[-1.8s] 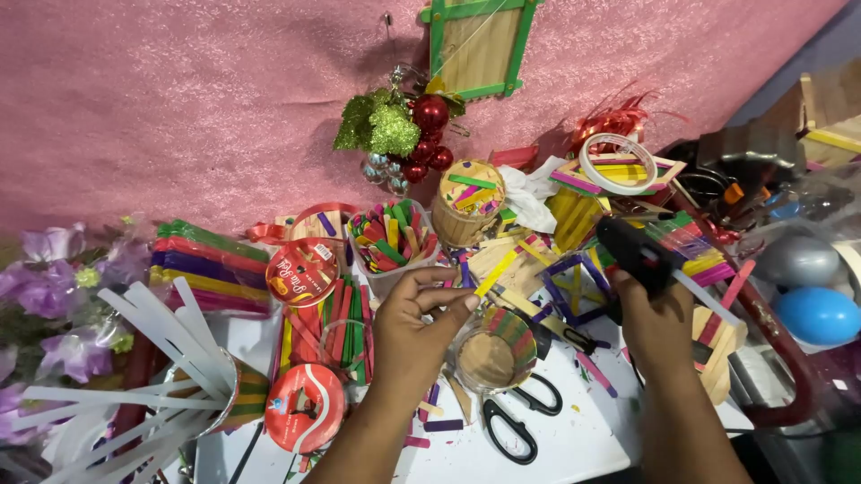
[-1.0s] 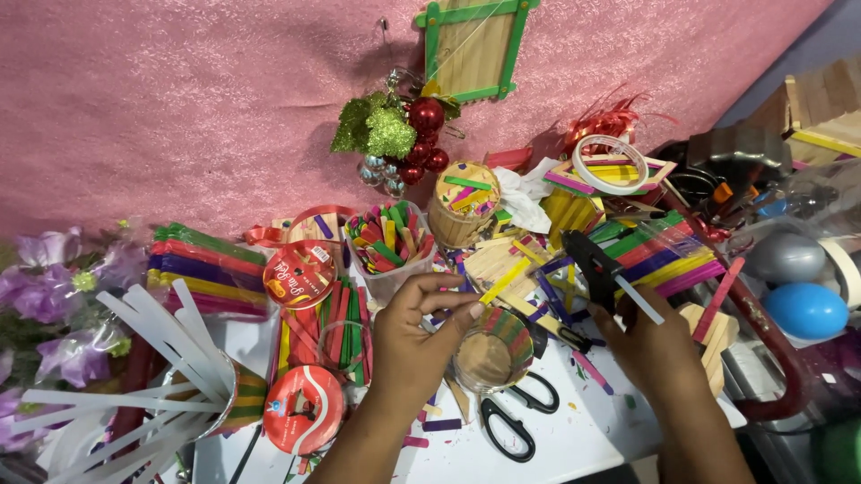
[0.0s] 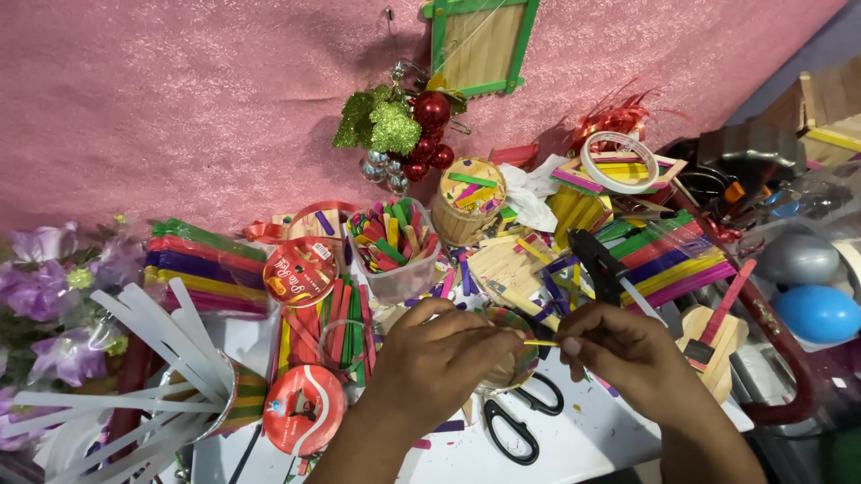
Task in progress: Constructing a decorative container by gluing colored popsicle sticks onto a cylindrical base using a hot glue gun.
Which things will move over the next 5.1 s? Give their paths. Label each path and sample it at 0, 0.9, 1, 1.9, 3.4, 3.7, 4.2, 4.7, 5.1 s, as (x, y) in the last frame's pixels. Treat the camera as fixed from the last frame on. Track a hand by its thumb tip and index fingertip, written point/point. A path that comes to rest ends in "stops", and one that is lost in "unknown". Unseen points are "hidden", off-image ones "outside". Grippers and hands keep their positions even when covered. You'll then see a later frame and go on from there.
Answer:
clear cylindrical container covered with colored sticks: (507, 350) (507, 306) (494, 295) (510, 312) (508, 313) (505, 312) (506, 311) (502, 311) (481, 292)
yellow popsicle stick: (541, 343) (560, 325) (553, 324) (511, 337) (516, 343) (513, 343) (510, 343) (508, 341) (485, 322)
left hand: (505, 337)/(515, 339) (505, 330)/(483, 351) (478, 306)/(486, 332) (476, 334)/(484, 358) (500, 338)/(510, 323) (498, 340)/(510, 313) (484, 342)/(506, 319) (490, 338)/(508, 312) (485, 315)/(488, 296)
right hand: (567, 344)/(568, 349) (592, 343)/(590, 332) (591, 341)/(589, 326) (551, 354)/(542, 338) (546, 353)/(557, 330) (544, 353)/(558, 333) (544, 348)/(545, 337) (541, 343)/(542, 333) (616, 308)/(607, 309)

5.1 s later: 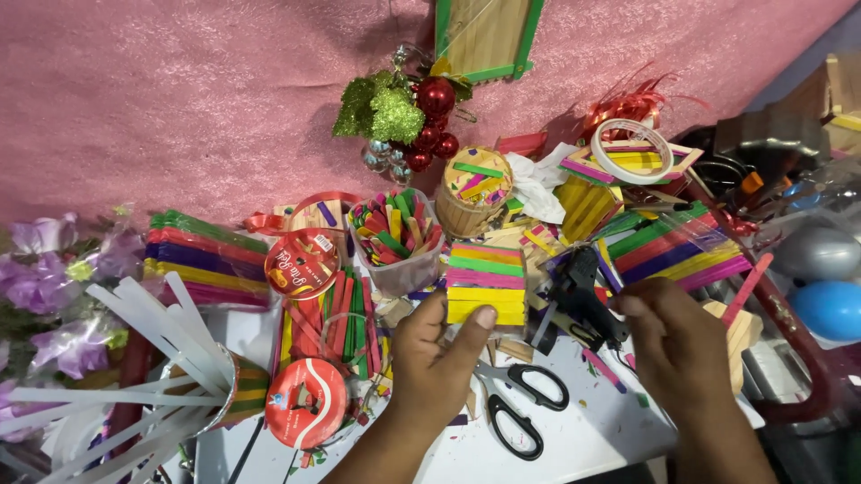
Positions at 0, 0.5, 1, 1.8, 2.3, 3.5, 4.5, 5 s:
black hot glue gun: (576, 286) (580, 283) (585, 285) (621, 283) (600, 252) (588, 261) stops
clear cylindrical container covered with colored sticks: (486, 288) (478, 285) (487, 293) (515, 327) (497, 308) (497, 344) (486, 328) (496, 323)
yellow popsicle stick: (490, 319) (480, 316) (489, 327) (510, 351) (490, 335) (492, 364) (487, 330) (500, 325)
left hand: (489, 312)/(493, 292) (459, 303)/(478, 282) (485, 314)/(492, 300) (496, 320)/(468, 348) (470, 304)/(453, 342) (494, 318)/(460, 349) (502, 366)/(474, 290) (517, 367)/(496, 289)
right hand: (626, 304)/(616, 305) (582, 325)/(601, 292) (603, 321)/(608, 292) (652, 305)/(638, 308) (591, 284)/(595, 262) (604, 294)/(605, 288) (503, 374)/(497, 293) (514, 358)/(518, 289)

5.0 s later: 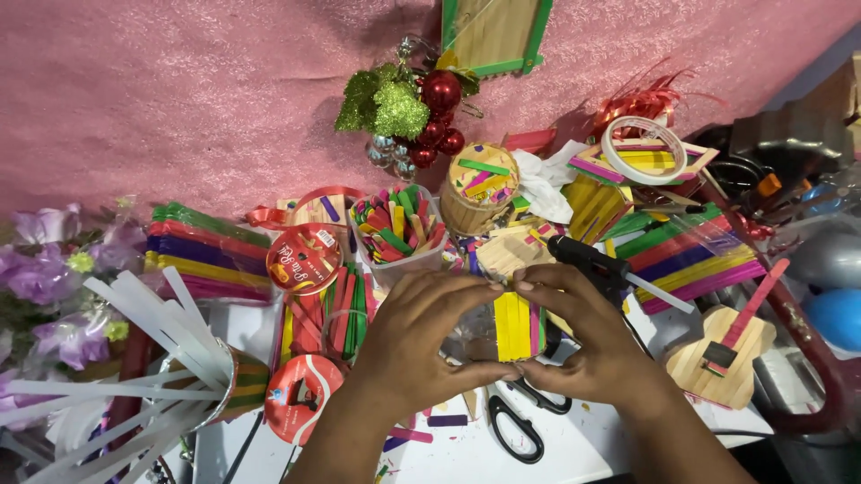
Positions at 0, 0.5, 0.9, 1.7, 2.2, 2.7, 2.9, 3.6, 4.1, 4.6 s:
clear cylindrical container covered with colored sticks: (498, 325) (502, 326) (500, 323) (497, 326) (488, 325) (488, 321) (496, 303) (485, 301) (501, 320) (485, 334)
yellow popsicle stick: (502, 328) (505, 329) (506, 327) (507, 331) (502, 330) (501, 327) (515, 307) (495, 303) (509, 328) (490, 340)
green popsicle stick: (484, 167) (484, 167) (484, 167) (484, 167) (484, 167) (484, 167) (484, 167) (484, 167) (476, 166) (478, 289)
left hand: (517, 372)/(498, 292) (522, 374)/(498, 297) (505, 356)/(499, 293) (486, 326)/(497, 297) (432, 281)/(457, 281) (476, 313)/(466, 282) (516, 348)/(466, 246) (476, 314)/(462, 256) (477, 313)/(479, 247) (441, 320)/(470, 244)
right hand: (515, 362)/(520, 291) (516, 360)/(515, 314) (523, 362)/(515, 321) (524, 364)/(520, 313) (517, 362)/(511, 319) (508, 362)/(522, 283) (510, 347)/(542, 278) (514, 173)/(533, 196) (521, 164)/(504, 157) (533, 296)/(520, 298)

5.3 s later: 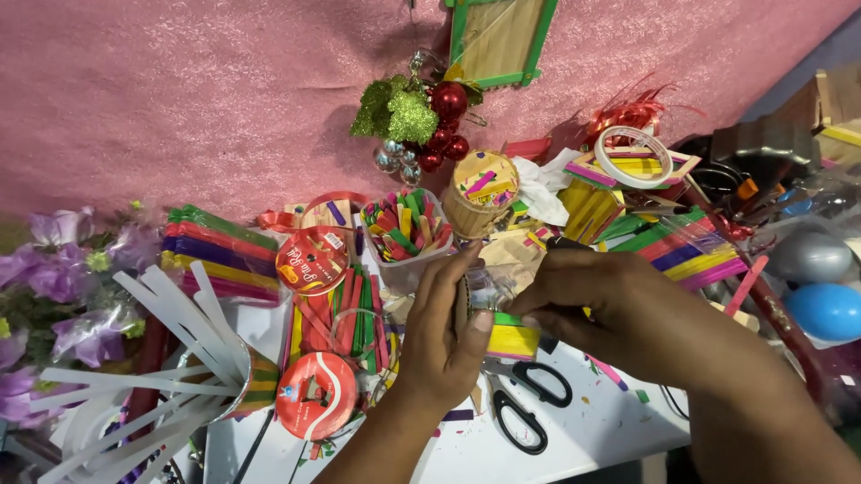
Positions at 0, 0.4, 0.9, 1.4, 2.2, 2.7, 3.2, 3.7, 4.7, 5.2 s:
black hot glue gun: (568, 246) (568, 246) (568, 246) (568, 246) (568, 246) (568, 246) (568, 246) (568, 246) (588, 265) (621, 257)
clear cylindrical container covered with colored sticks: (502, 317) (497, 312) (492, 310) (493, 308) (514, 316) (511, 322) (520, 323) (529, 327) (501, 304) (490, 323)
yellow popsicle stick: (511, 331) (508, 327) (497, 326) (504, 330) (535, 328) (520, 333) (521, 332) (520, 341) hidden hidden
green popsicle stick: (509, 319) (505, 316) (495, 315) (505, 318) (526, 324) (512, 331) (514, 333) (511, 346) (503, 325) (492, 289)
left hand: (481, 311)/(478, 249) (470, 310)/(466, 247) (448, 306)/(464, 247) (460, 310)/(463, 252) (510, 333)/(487, 255) (509, 317)/(499, 311) (511, 329)/(497, 304) (514, 342)/(498, 322) (501, 336)/(514, 321) (467, 284)/(475, 269)
right hand: (533, 320)/(512, 317) (544, 323)/(518, 314) (545, 321)/(515, 311) (549, 317)/(520, 305) (562, 312)/(551, 298) (565, 309)/(548, 291) (530, 377)/(543, 283) (533, 389)/(564, 287) (589, 300)/(607, 280) (608, 300)/(625, 293)

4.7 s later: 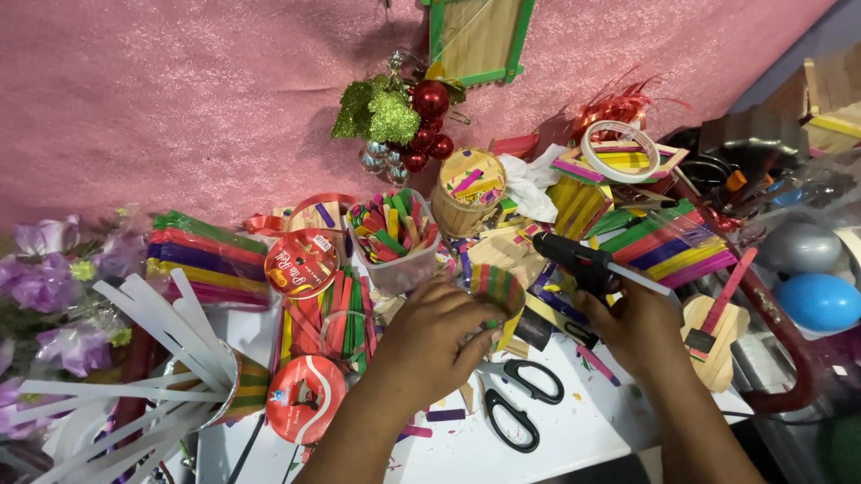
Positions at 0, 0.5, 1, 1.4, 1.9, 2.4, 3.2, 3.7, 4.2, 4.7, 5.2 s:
black hot glue gun: (576, 261) (608, 253) (609, 268) (537, 274) (534, 278) (531, 283) (543, 271) (527, 288) (531, 284) (527, 291) (526, 295)
clear cylindrical container covered with colored sticks: (490, 302) (479, 322) stops
green popsicle stick: (490, 324) (478, 288) (466, 250) (465, 246) (470, 247) (470, 247) (473, 249) stops
left hand: (491, 335)/(503, 319) (453, 283)/(461, 268) (452, 280)/(447, 264) (454, 276)/(447, 267) (457, 278)/(453, 270) (457, 280)/(454, 272) (460, 280)/(456, 274) (459, 280)/(455, 273) (460, 278)/(448, 267) (457, 279)/(445, 271) (461, 285)/(444, 281)
right hand: (581, 296)/(598, 275) (599, 296)/(617, 288) (568, 290)/(570, 276) (517, 284)/(518, 276) (515, 288)/(519, 289) (513, 291)/(521, 297) (525, 283)/(531, 288) (507, 297)/(517, 306) (514, 297)/(521, 304) (511, 304)/(518, 313) (512, 305)/(518, 313)

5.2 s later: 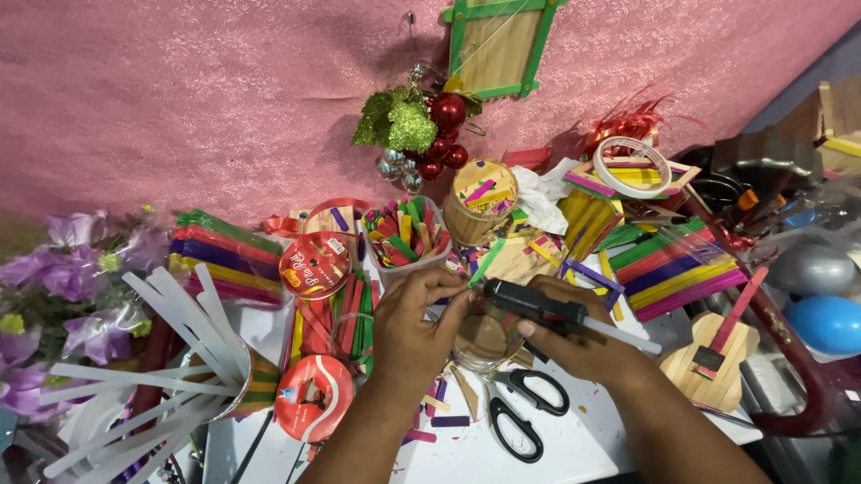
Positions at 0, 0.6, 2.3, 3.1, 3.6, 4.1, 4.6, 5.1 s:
black hot glue gun: (535, 305) (540, 301) (587, 274) stops
green popsicle stick: (486, 262) (485, 264) (489, 267) (485, 260) (485, 259) (487, 260) (481, 265) (513, 286)
left hand: (471, 293)/(455, 289) (472, 293)/(454, 288) (475, 297)/(470, 287) (471, 292)/(464, 281) (469, 290)/(462, 280) (471, 291)/(464, 280) (467, 299)/(452, 288) (492, 317)/(481, 303)
right hand: (521, 315)/(526, 323) (526, 318)/(527, 321) (587, 309)/(601, 295) outside/(626, 478) unknown

